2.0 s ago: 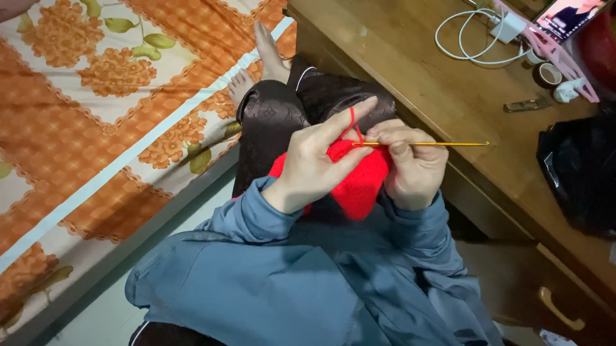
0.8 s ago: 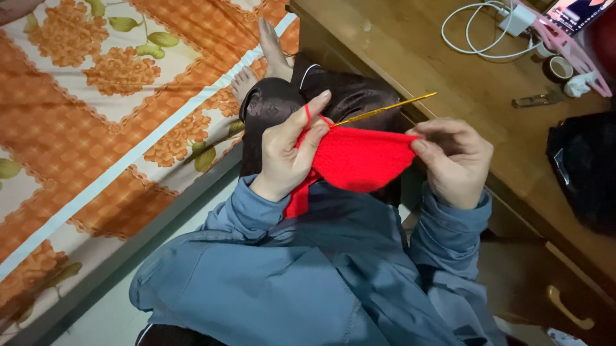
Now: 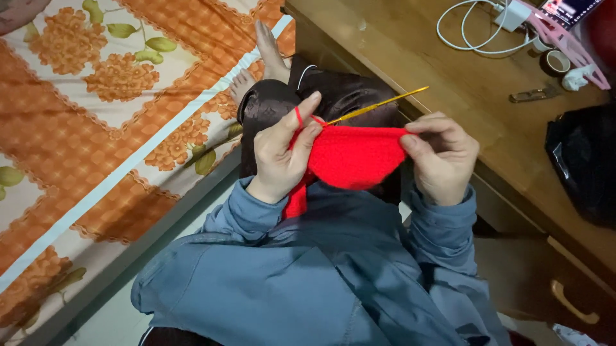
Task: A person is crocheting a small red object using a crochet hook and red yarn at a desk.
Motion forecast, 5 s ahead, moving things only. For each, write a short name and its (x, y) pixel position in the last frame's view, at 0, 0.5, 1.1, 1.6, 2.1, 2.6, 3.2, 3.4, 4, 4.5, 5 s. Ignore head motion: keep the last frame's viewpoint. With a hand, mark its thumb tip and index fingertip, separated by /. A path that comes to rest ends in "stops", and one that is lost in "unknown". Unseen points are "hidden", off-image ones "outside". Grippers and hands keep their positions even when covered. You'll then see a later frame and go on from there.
red crochet piece: (356, 156) (361, 149) (362, 148) (363, 152) (369, 193) (367, 185) (360, 178) stops
gold crochet hook: (375, 106) (380, 93) (382, 95) (384, 102) (422, 155) (409, 140) (409, 151) (414, 143) (428, 146) (428, 143) (434, 148)
left hand: (317, 125)/(314, 96) (318, 112)/(316, 80) (320, 114)/(319, 83) (326, 118)/(325, 86) (376, 158)/(390, 133) (355, 146)/(369, 111) (354, 145)/(357, 108) (356, 142)/(358, 106) (353, 146)/(348, 92) stops
right hand: (400, 135)/(410, 127) (410, 130)/(424, 123) (394, 146)/(430, 89) (405, 138)/(415, 124) (374, 161)/(372, 152) (381, 148)/(379, 144) (388, 155)/(376, 154) (379, 150)/(376, 147) (392, 147)/(393, 147) (391, 147)/(392, 146) (388, 144)/(389, 147)

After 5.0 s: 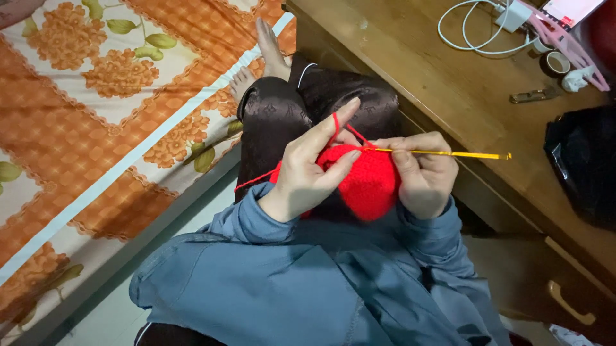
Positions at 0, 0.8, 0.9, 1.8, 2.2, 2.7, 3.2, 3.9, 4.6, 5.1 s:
red crochet piece: (367, 182) (363, 188) (362, 186) (365, 185) (362, 185) (360, 188) (359, 193) (367, 184) stops
gold crochet hook: (438, 153) (407, 185) (416, 186) (402, 134) (415, 153) (436, 158) (446, 147) (421, 148) (437, 143) (441, 155)
left hand: (358, 149)/(354, 100) (363, 147)/(353, 103) (358, 144)/(346, 96) (366, 156)/(376, 151) (369, 153)/(355, 94) (364, 152)/(363, 99) (361, 159)/(372, 117) (380, 154)/(375, 109) (359, 153)/(362, 114) (362, 151)/(363, 112)
right hand: (391, 148)/(392, 151) (379, 166)/(373, 162) (383, 169)/(377, 165) (387, 130)/(378, 121) (386, 147)/(384, 140) (401, 152)/(390, 150) (420, 148)/(404, 151) (399, 146)/(387, 143) (410, 142)/(398, 146) (400, 146)/(392, 150)

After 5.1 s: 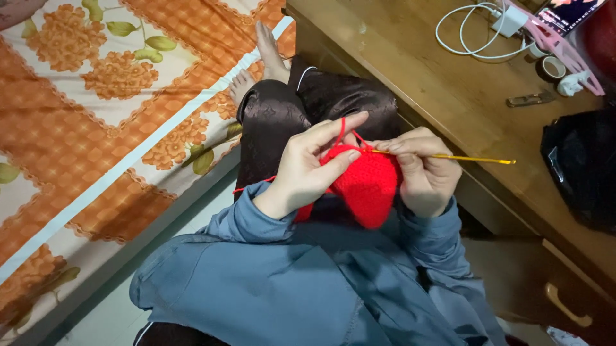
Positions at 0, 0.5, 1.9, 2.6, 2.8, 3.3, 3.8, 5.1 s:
gold crochet hook: (439, 157) (393, 180) (392, 133) (425, 167) (431, 168) (440, 177) (429, 145) (428, 145)
left hand: (360, 153)/(362, 115) (357, 146)/(352, 107) (372, 149)/(371, 145) (364, 156)/(359, 105) (362, 158)/(362, 106) (361, 164)/(370, 115) (368, 155)/(371, 114) (358, 149)/(360, 116)
right hand: (398, 148)/(391, 152) (378, 169)/(361, 154) (387, 137)/(373, 130) (388, 157)/(381, 152) (393, 158)/(383, 156) (402, 170)/(391, 167) (410, 144)/(394, 151) (405, 144)/(390, 150)

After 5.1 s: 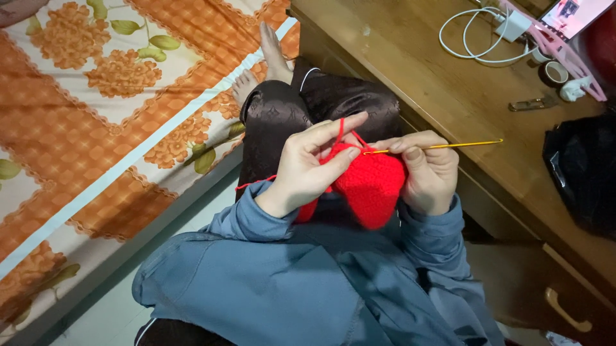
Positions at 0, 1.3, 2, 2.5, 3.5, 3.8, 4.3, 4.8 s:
red crochet piece: (372, 186) (366, 179) (365, 182) (363, 176) (363, 189) (362, 192) (360, 190) (335, 217)
gold crochet hook: (433, 147) (405, 183) (433, 165) (417, 160) (431, 173) (437, 176) (423, 150) (375, 188)
left hand: (363, 151)/(366, 117) (368, 150)/(363, 112) (362, 144)/(366, 127) (371, 156)/(376, 144) (367, 155)/(363, 99) (362, 157)/(368, 107) (364, 156)/(368, 117) (343, 180)/(352, 171)
right hand: (410, 146)/(394, 152) (379, 158)/(374, 153) (417, 162)/(396, 163) (392, 143)/(387, 135) (397, 164)/(388, 156) (402, 167)/(391, 162) (406, 147)/(392, 153) (341, 186)/(341, 182)

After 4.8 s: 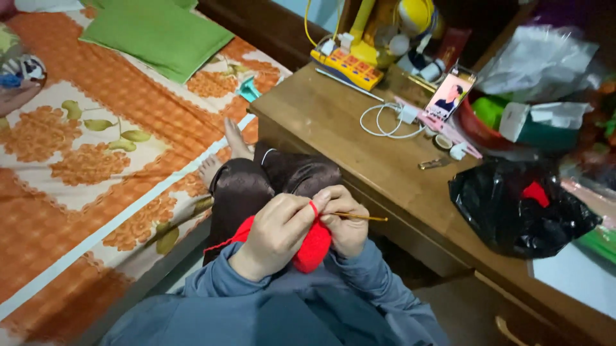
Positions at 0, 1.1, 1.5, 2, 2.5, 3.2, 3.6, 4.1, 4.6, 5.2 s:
red crochet piece: (312, 246) (341, 202) (338, 202) (335, 201) (336, 201) (332, 203) (334, 204) stops
gold crochet hook: (352, 216) (386, 166) (398, 166) (395, 186) (400, 172) (396, 195) (399, 182) (392, 183) (401, 167) (408, 175)
left hand: (318, 211)/(326, 203) (331, 174)/(330, 138) (329, 169)/(324, 134) (329, 170)/(325, 136) (328, 169)/(326, 140) (331, 169)/(323, 135) (330, 171)/(324, 134) (337, 177)/(331, 141) (338, 176)/(334, 143) (334, 173)/(332, 144)
right hand: (321, 216)/(321, 212) (358, 165)/(357, 160) (364, 167)/(363, 161) (349, 172)/(350, 171) (362, 167)/(360, 164) (349, 178)/(352, 180) (365, 174)/(364, 174) (359, 175)/(358, 170) (371, 171)/(368, 161) (364, 173)/(363, 170)

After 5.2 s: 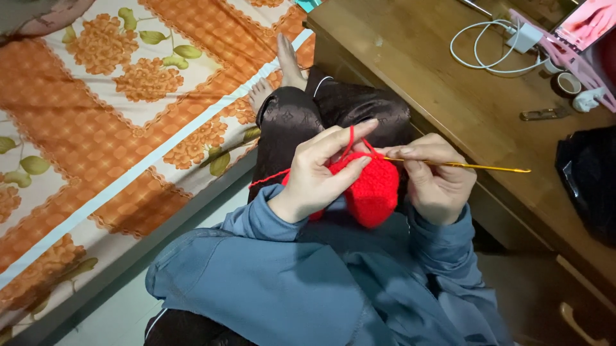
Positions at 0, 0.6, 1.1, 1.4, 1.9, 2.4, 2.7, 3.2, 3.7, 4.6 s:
gold crochet hook: (452, 164) (414, 197) (419, 203) (441, 173) (426, 173) (417, 140) (431, 153) (409, 145) (428, 153) (455, 164)
left hand: (370, 157)/(372, 125) (368, 151)/(361, 112) (369, 154)/(368, 116) (367, 149)/(367, 124) (363, 147)/(374, 139) (366, 142)/(361, 110) (366, 144)/(364, 116) (351, 140)/(356, 123) (378, 149)/(350, 84) (373, 165)/(372, 100)
right hand: (402, 159)/(401, 156) (380, 162)/(375, 164) (382, 183)/(382, 181) (412, 160)/(407, 163) (388, 152)/(388, 144) (412, 143)/(403, 134) (408, 147)/(404, 139) (412, 137)/(402, 126) (401, 147)/(396, 140) (423, 163)/(407, 159)

